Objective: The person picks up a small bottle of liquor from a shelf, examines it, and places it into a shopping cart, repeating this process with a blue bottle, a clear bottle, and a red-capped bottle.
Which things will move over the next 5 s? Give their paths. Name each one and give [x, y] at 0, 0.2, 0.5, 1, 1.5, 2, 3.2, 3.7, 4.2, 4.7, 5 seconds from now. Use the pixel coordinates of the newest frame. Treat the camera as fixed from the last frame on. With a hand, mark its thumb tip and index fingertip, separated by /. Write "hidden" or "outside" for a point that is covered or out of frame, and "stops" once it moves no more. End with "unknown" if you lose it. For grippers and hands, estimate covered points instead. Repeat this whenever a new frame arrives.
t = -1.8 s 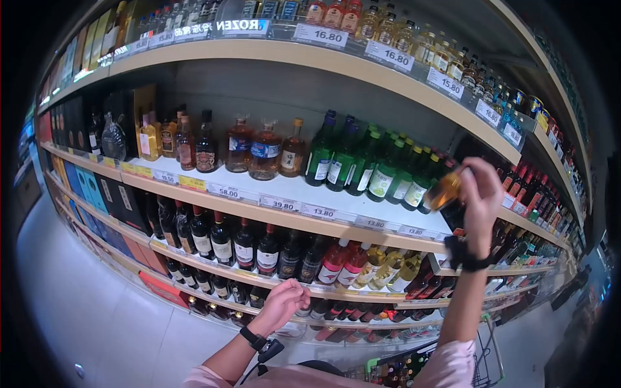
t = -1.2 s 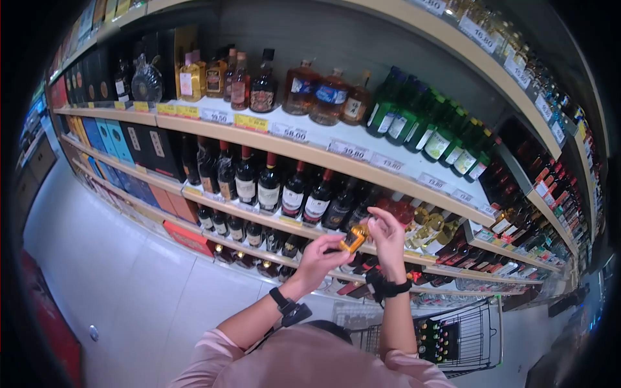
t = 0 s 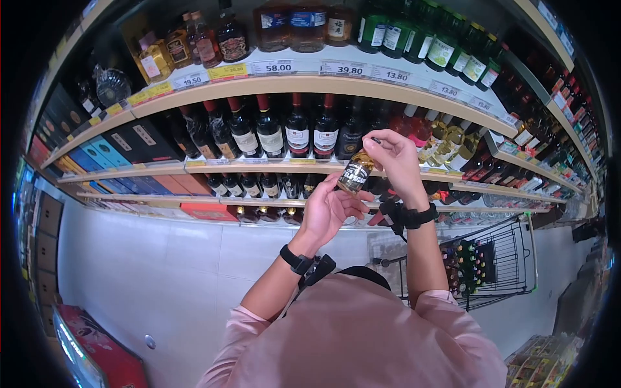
mini amber whisky bottle with black label: [356, 173] [366, 179] [381, 183] [459, 228] [466, 284] [440, 290] hidden hidden hidden hidden hidden
left hand: [332, 177]/[355, 175] [345, 180]/[365, 181] [369, 190]/[374, 184] [393, 199]/[397, 204] [376, 199]/[388, 213] [440, 210]/[444, 220] [449, 236]/[452, 242] [461, 235]/[460, 233] [459, 234]/[450, 238] [453, 239]/[444, 242] [448, 233]/[440, 240]
right hand: [366, 145]/[365, 140] [372, 151]/[369, 146] [393, 162]/[389, 162] [463, 228]/[467, 229] [469, 279]/[469, 287] [441, 290]/[440, 290] [421, 285]/[418, 285] [449, 279]/[448, 277] [476, 273]/[478, 276] [483, 269]/[483, 275] [487, 246]/[488, 247]

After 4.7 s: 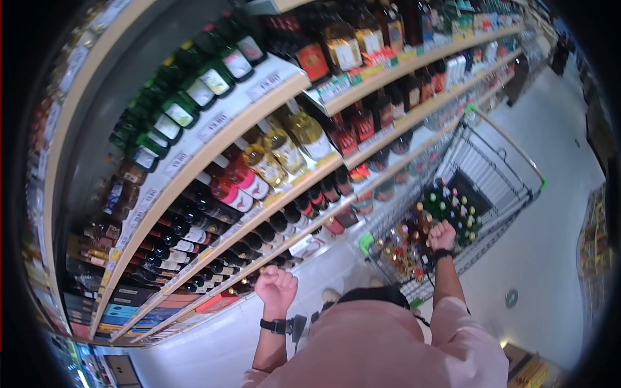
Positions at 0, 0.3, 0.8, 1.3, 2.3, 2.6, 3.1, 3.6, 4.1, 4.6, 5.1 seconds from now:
mini amber whisky bottle with black label: hidden hidden hidden hidden outside hidden [149, 136] [247, 214] [285, 217] [302, 218] [331, 220]
left hand: [272, 277]/[269, 283] [269, 272]/[266, 283] [253, 273]/[252, 289] [223, 271]/[225, 272] [194, 280]/[193, 279] [195, 274]/[194, 273] [213, 250]/[214, 247] [239, 234]/[248, 216] [296, 238]/[274, 221] [286, 232]/[301, 220] [308, 225]/[340, 227]
right hand: [444, 222]/[447, 230] [431, 195]/[432, 195] [406, 97]/[403, 101] outside unknown

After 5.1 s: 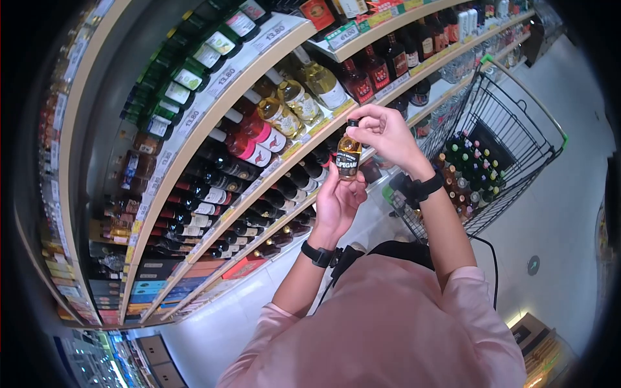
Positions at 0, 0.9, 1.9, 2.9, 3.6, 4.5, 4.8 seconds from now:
mini amber whisky bottle with black label: [347, 155] [429, 169] [437, 232] hidden hidden hidden hidden
left hand: [324, 162]/[357, 163] [416, 178]/[419, 180] [325, 211]/[329, 207] [334, 200]/[338, 199] [309, 200]/[306, 209] [263, 219]/[270, 229] [244, 219]/[241, 220]
right hand: [351, 132]/[349, 122] [438, 144]/[438, 141] [438, 240]/[442, 235] [445, 223]/[449, 224] [466, 164]/[468, 172] [394, 17]/[388, 10] outside

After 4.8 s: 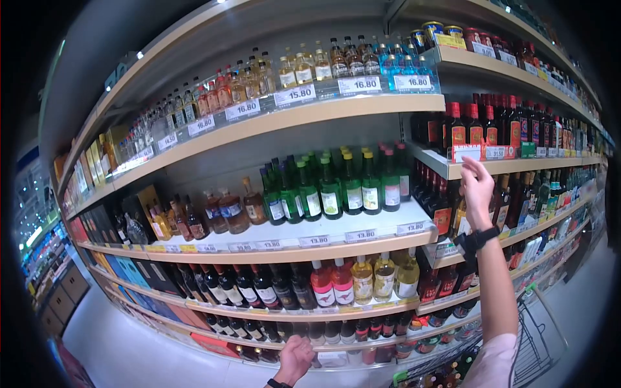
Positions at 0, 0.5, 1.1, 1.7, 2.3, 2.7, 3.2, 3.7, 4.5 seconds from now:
mini blue liquor bottle: hidden [392, 67] [382, 62] [361, 120] [381, 308] [384, 321] [380, 325] [379, 327] [391, 332]
left hand: [299, 338]/[296, 336] [277, 318]/[280, 317] [271, 312]/[276, 310] [294, 305]/[297, 305] [366, 316]/[375, 313] [387, 339]/[378, 320] [376, 341]/[370, 328] [362, 336]/[370, 331] [378, 333]/[403, 335]
right hand: [463, 171]/[463, 159] [397, 56]/[392, 47] [380, 51]/[376, 44] [371, 101]/[367, 93] [392, 289]/[392, 290] [400, 300]/[389, 297] [393, 310]/[385, 303] [396, 307]/[387, 304] [409, 312]/[401, 306]

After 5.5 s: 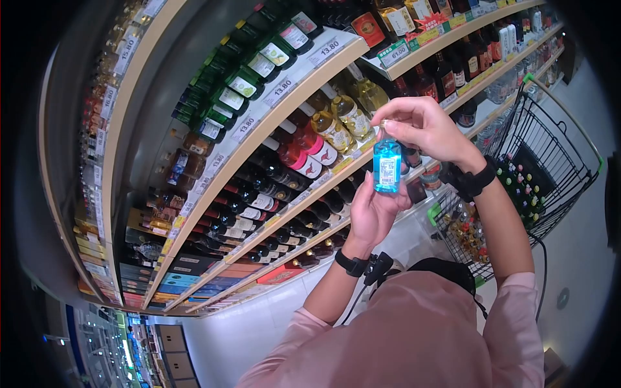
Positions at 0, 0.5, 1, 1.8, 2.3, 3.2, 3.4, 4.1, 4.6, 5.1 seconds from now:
mini blue liquor bottle: [387, 163] [396, 164] [402, 167] [411, 174] [419, 173] [483, 211] [480, 228] [465, 259] hidden hidden
left hand: [362, 170]/[399, 163] [368, 169]/[404, 165] [372, 173]/[407, 169] [375, 181]/[417, 172] [386, 189]/[424, 172] [415, 208]/[421, 207] [393, 220]/[398, 224] [389, 229]/[393, 232] [386, 223]/[390, 227] [395, 223]/[399, 226]
right hand: [386, 126]/[375, 124] [400, 127]/[388, 124] [409, 133]/[398, 129] [420, 135]/[406, 129] [428, 132]/[413, 126] [489, 197]/[496, 207] [484, 224]/[490, 231] [467, 262]/[468, 261] [464, 262]/[466, 261] [462, 268]/[464, 267]

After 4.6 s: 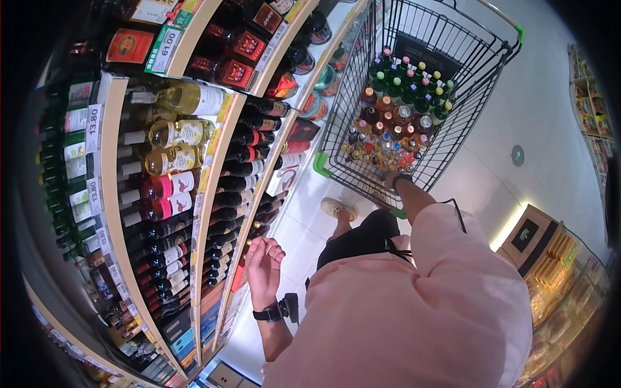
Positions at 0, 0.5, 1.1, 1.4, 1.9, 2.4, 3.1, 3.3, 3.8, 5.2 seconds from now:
wire shopping cart with green corners: [409, 99] [409, 99] [409, 99] [409, 99] [400, 93] [395, 93] [365, 146] [385, 118] [330, 167] [330, 167]
left hand: [260, 241]/[265, 241] [271, 230]/[277, 230] [272, 223]/[278, 223] [270, 219]/[276, 218] [266, 231]/[270, 229] [247, 257]/[251, 256] [211, 307]/[213, 306] [207, 310]/[212, 312] [208, 311]/[210, 311] [186, 261]/[189, 258]
right hand: [387, 184]/[389, 180] [389, 187]/[392, 182] [388, 183]/[391, 182] [393, 179]/[395, 180] [394, 182]/[400, 181] [393, 170]/[398, 171] [369, 187]/[371, 193] [377, 172]/[383, 170] [329, 184]/[330, 187] unknown

